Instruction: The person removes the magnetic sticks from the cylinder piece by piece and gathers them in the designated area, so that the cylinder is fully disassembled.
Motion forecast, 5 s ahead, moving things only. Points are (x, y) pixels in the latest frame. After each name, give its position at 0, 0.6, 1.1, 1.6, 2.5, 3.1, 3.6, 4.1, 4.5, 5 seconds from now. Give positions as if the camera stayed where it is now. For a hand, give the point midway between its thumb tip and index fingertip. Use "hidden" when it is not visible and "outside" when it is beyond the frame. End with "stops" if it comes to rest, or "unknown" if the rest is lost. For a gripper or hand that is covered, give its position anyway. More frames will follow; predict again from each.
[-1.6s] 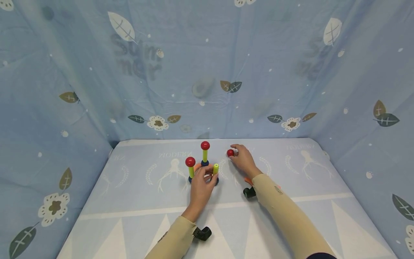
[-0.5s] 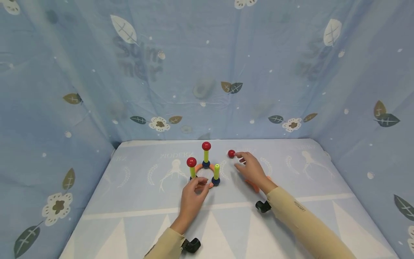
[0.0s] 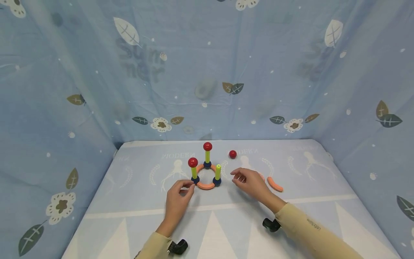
red magnetic ball: (193, 163) (193, 163) (193, 163) (193, 163) (194, 162) (195, 164) (196, 164) (196, 164) (201, 161) (222, 157)
left hand: (192, 185) (185, 177) (189, 172) (191, 170) stops
right hand: (230, 178) (214, 186) (198, 175) (192, 163) (190, 163) (192, 164) (192, 165) (193, 165) (198, 163) (218, 158)

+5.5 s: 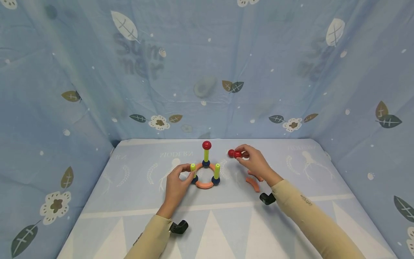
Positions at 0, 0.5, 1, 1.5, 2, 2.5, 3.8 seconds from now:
right hand: (234, 155) (239, 155) (239, 152) (239, 152) (239, 152) (241, 153) (223, 182)

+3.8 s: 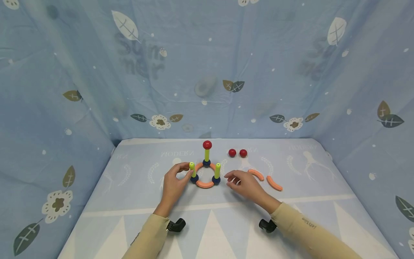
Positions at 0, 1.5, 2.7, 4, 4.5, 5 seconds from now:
lime green straight stick: (193, 169) (192, 169) (190, 168) (188, 167) (182, 164) (173, 171)
left hand: (190, 168) (189, 167) (188, 168) (187, 168) (181, 165) (170, 170)
right hand: (224, 181) (194, 178) stops

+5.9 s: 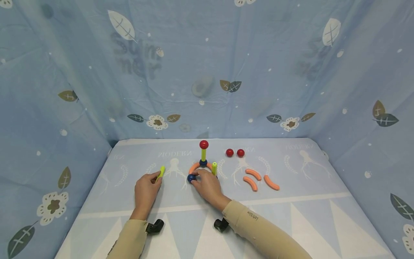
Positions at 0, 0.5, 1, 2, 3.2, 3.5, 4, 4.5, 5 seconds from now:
left hand: (158, 175) (156, 175) (157, 175) (165, 173) (204, 172) (209, 172) (213, 171) stops
right hand: (190, 178) (190, 178) (192, 178) (211, 186) (212, 179) stops

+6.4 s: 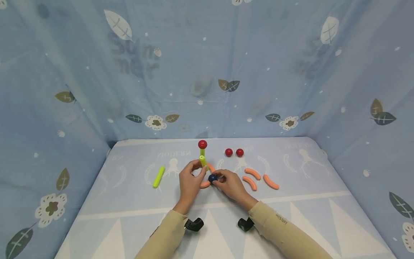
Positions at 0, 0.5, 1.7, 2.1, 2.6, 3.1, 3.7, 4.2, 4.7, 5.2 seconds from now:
lime green straight stick: (204, 163) (190, 166) (169, 169) (170, 171) stops
left hand: (203, 164) (189, 167) (166, 170) (167, 172) (167, 173) (168, 171) (175, 167) (187, 160) (198, 153) (201, 151)
right hand: (211, 179) (210, 179) (211, 179) (210, 179) (210, 179) (210, 179) (213, 173) (210, 156) (201, 145) (200, 145)

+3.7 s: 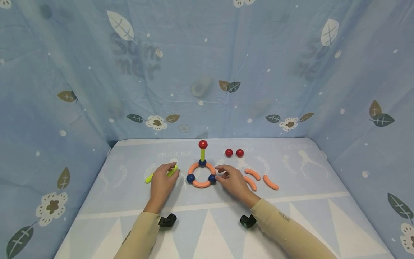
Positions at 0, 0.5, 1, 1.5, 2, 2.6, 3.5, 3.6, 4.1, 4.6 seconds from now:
red magnetic ball: (203, 145) (203, 145) (203, 145) (203, 145) (210, 143) (219, 150) stops
left hand: (175, 167) (187, 160) (199, 153) stops
right hand: (213, 173) (210, 156) (202, 145) (200, 145) (207, 143) (216, 151) (217, 152) (216, 151) (211, 157) (201, 161)

